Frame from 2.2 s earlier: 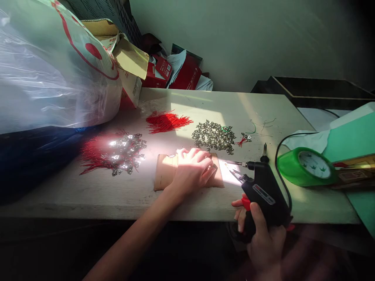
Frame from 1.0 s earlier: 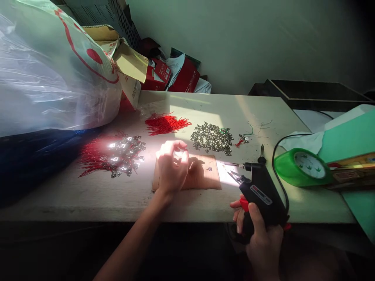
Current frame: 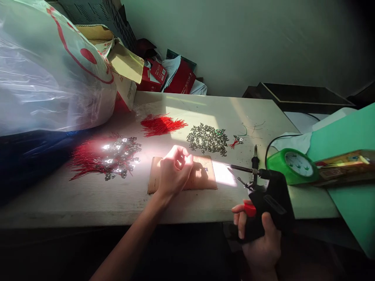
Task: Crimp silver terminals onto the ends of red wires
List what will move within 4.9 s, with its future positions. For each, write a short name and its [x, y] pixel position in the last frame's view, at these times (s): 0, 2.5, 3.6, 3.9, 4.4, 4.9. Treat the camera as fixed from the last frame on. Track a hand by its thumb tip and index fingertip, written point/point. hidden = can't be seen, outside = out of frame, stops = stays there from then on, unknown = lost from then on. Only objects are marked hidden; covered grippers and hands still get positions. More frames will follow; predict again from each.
black soldering gun with red trigger: [270, 203] [266, 198] [256, 180] [257, 181] [256, 180] [260, 178]
short red wire: hidden [165, 155] [205, 198] [208, 198] [209, 199] [197, 180]
left hand: [191, 156]/[188, 158] [171, 154]/[173, 155] [207, 202]/[208, 205] [208, 202]/[209, 201] [209, 202]/[209, 206] [193, 183]/[192, 190]
right hand: [265, 212]/[246, 202] [254, 202]/[244, 199] [213, 194]/[220, 186] [215, 194]/[223, 187] [216, 195]/[226, 183] [236, 190]/[230, 186]

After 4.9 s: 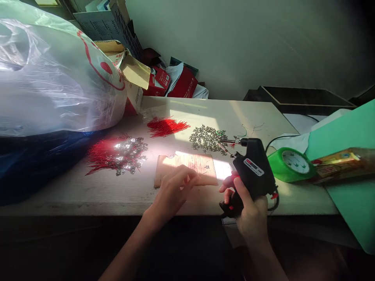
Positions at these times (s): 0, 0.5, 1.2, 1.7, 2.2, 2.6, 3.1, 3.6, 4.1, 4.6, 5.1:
black soldering gun with red trigger: [253, 172] [254, 183] [251, 184] [246, 183] [247, 185] [241, 183] [240, 185] stops
short red wire: [197, 175] [165, 157] [165, 158] [165, 158] [199, 167] stops
left hand: [195, 177]/[193, 183] [160, 162]/[162, 164] [161, 162]/[162, 164] [163, 163]/[163, 165] [195, 168]/[194, 173] [196, 166]/[195, 171] stops
right hand: [232, 182]/[228, 180] [245, 192]/[236, 192] [241, 192]/[235, 195] [236, 192]/[232, 202] [238, 192]/[231, 191] [231, 191]/[226, 191] [230, 192]/[225, 194] [230, 194]/[225, 196] [229, 193]/[225, 196] [228, 193]/[224, 198] [228, 193]/[223, 203]

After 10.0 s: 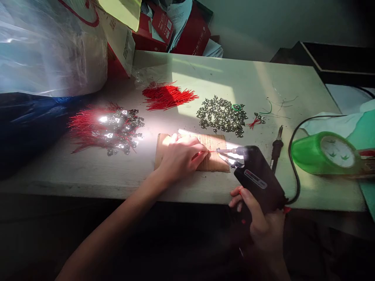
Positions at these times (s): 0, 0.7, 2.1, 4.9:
black soldering gun with red trigger: [257, 180] [259, 182] [261, 181] [270, 185]
left hand: [207, 152]/[206, 156] [206, 152]/[205, 155] [208, 155]/[206, 154] [202, 116]/[202, 112]
right hand: [244, 187]/[235, 195] [245, 187]/[236, 190] [246, 187]/[238, 188] [255, 192]/[242, 186]

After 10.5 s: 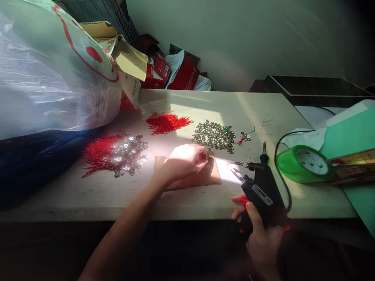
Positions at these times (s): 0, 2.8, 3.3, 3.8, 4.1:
black soldering gun with red trigger: [264, 198] [272, 202] [271, 193] stops
left hand: [208, 161]/[202, 162] [168, 131]/[168, 135] [178, 177]/[178, 182] [171, 178]/[172, 182] [171, 179]/[171, 183]
right hand: [247, 202]/[239, 201] [259, 204]/[247, 199] [253, 197]/[244, 193] [250, 195]/[245, 197] [249, 197]/[245, 201]

